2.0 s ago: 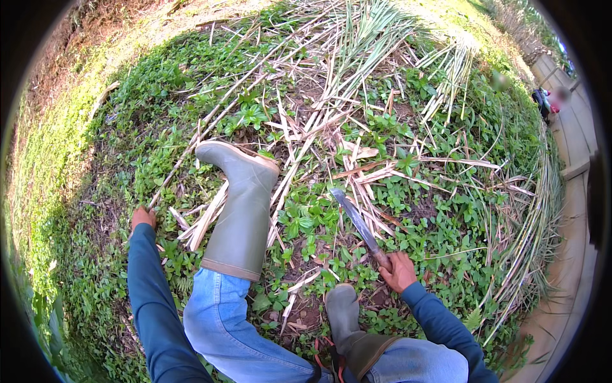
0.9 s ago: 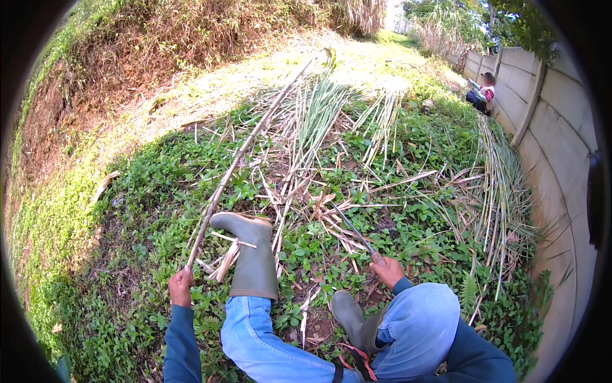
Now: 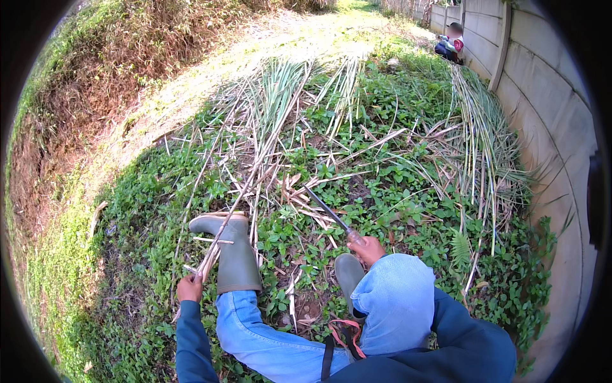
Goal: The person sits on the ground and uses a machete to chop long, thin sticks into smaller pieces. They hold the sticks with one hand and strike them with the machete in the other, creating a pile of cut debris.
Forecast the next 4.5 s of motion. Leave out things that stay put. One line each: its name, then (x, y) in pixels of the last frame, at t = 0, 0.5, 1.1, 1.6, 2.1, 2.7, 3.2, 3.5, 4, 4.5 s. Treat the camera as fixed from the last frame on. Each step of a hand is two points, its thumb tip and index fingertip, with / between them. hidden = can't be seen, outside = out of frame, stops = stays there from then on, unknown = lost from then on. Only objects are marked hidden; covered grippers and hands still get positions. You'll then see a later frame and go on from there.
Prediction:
machete with wooden handle: (333, 214) (351, 208) (367, 211) (357, 217) (338, 207) (307, 110) (275, 190) (274, 123) (291, 197) (292, 126)
long thin cane stalk: (251, 180) (218, 185) (239, 232) (250, 219) (242, 241) (251, 268) stops
left hand: (200, 274)/(196, 279) (147, 299)/(145, 306) outside (232, 290)/(229, 294) (208, 373)/(207, 379) outside outside outside outside outside
right hand: (348, 245)/(358, 253) (364, 243)/(369, 250) (374, 241)/(378, 248) (369, 250)/(373, 255) (351, 240)/(354, 243) (292, 95)/(290, 96) (291, 208)/(295, 209) (287, 150)/(293, 151) (308, 215)/(316, 216) (294, 163)/(298, 166)

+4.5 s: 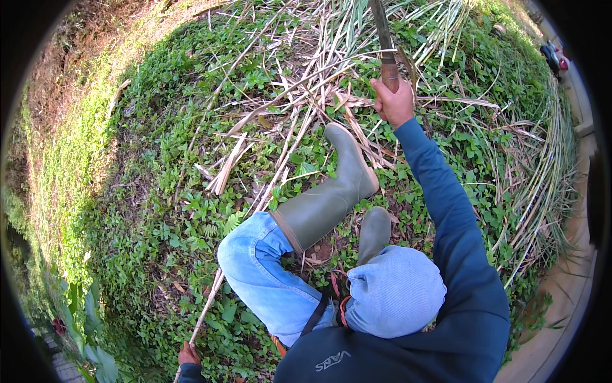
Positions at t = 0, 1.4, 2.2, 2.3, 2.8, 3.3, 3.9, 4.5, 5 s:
machete with wooden handle: (383, 34) hidden hidden hidden (377, 127) stops
long thin cane stalk: (279, 172) (270, 162) (328, 12) (309, 46) (303, 84) (297, 114) (319, 115) (337, 122) (346, 121)
right hand: (373, 81)/(376, 87) outside (317, 12)/(314, 27) (297, 53)/(310, 50) (290, 160)/(294, 156) (291, 176)/(301, 179) (298, 176)/(307, 186) (379, 140)/(384, 143) (501, 127)/(509, 137)

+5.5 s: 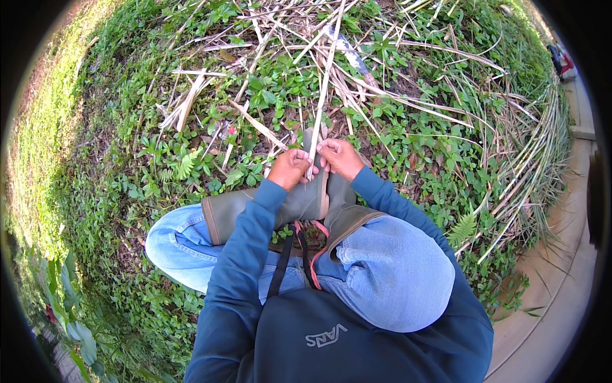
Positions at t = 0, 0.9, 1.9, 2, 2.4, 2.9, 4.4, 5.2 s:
long thin cane stalk: (326, 77) (314, 84) (307, 86) (310, 87) (314, 89) (314, 83) (304, 89) (320, 94)
left hand: (310, 160)/(311, 158) (302, 166)/(305, 166) (285, 162)/(287, 161) (288, 161)/(292, 162) (296, 164)/(301, 169) (294, 162)/(295, 173) (295, 174)/(296, 179) (306, 179)/(296, 183)
right hand: (318, 148)/(315, 152) (301, 152)/(304, 157) (305, 137)/(303, 141) (295, 145)/(294, 150) (301, 147)/(304, 153) (354, 101)/(355, 106) (380, 88)/(385, 87) (308, 144)/(317, 147)

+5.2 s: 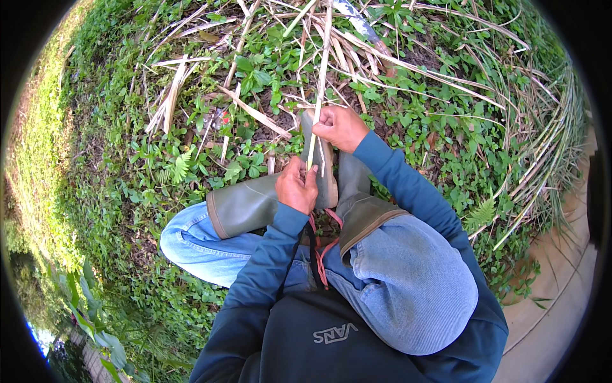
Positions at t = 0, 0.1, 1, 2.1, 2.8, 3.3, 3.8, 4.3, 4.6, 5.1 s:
long thin cane stalk: (323, 69) (321, 69) (308, 76) (306, 74) (323, 78) (338, 76) (301, 77) (306, 72) (304, 64) (281, 46)
left hand: (314, 169)/(303, 174) (316, 170)/(305, 174) (309, 175)/(309, 180) (303, 183)/(305, 186) (308, 192)/(301, 194) (310, 190)/(303, 195) (300, 188)/(302, 191) (286, 197)/(296, 204) (259, 176)/(272, 175) (263, 127)/(274, 126)
right hand: (313, 129)/(324, 130) (313, 128)/(325, 128) (315, 124)/(310, 123) (309, 98)/(314, 108) (324, 115)/(338, 115) (395, 38)/(399, 45) (330, 83)/(329, 76) (310, 72)/(296, 74) (299, 79)/(290, 87) (394, 36)/(396, 37)

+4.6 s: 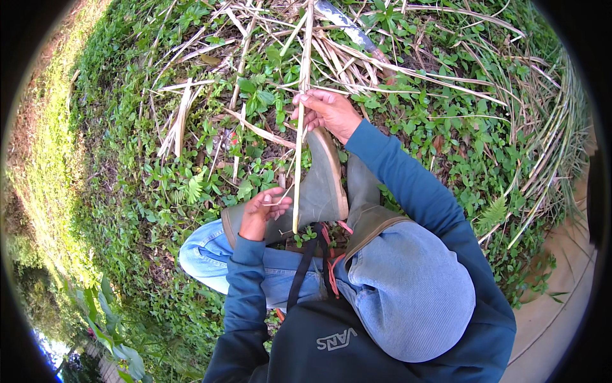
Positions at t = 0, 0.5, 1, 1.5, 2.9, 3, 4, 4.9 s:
machete with wooden handle: (356, 34) (356, 34) (345, 35) (378, 20) (280, 213) (281, 219) (273, 152) (290, 120)
long thin cane stalk: (305, 81) (282, 65) (278, 78) (273, 85) (282, 91) (281, 92) (273, 88) (288, 83)
left hand: (271, 193)/(284, 191) (272, 145)/(282, 143) (266, 177)/(273, 175) (271, 177)/(276, 172) (291, 201)/(295, 193) (291, 200)/(293, 191) (279, 204)/(288, 204) (278, 207)/(287, 205)
right hand: (302, 96)/(294, 104) (390, 43)/(393, 43) (373, 74)/(381, 71) (413, 80)/(418, 74) (376, 183)/(375, 174) (376, 182)/(375, 173) (367, 140)/(371, 130) (362, 131)/(364, 121)

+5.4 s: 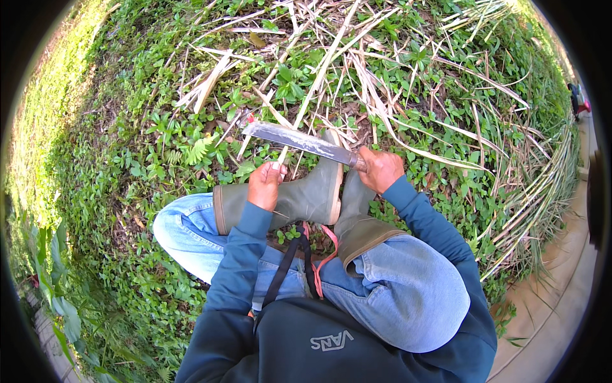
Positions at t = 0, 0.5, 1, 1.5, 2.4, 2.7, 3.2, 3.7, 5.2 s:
machete with wooden handle: (308, 145) (345, 96) (344, 78) (312, 134) (308, 108) (325, 89) (291, 152) (302, 120) (278, 134)
long thin cane stalk: (320, 75) (320, 77) (310, 79) (299, 83) (285, 87) (292, 91) (271, 91) (273, 81) (269, 63)
left hand: (278, 167)/(285, 175) (271, 185)/(274, 193) (263, 197)/(268, 207) (261, 207)/(266, 217) (239, 227)/(251, 239) (240, 229)/(249, 238) (222, 236)/(229, 243) (235, 218)/(219, 200) (207, 191)/(208, 190)
right hand: (366, 165)/(368, 155) (385, 134)/(390, 126) (382, 122)/(388, 116) (371, 139)/(372, 128) (361, 132)/(364, 121) (360, 135)/(364, 125) (353, 148)/(354, 136) (347, 151)/(352, 143) (340, 140)/(344, 131)

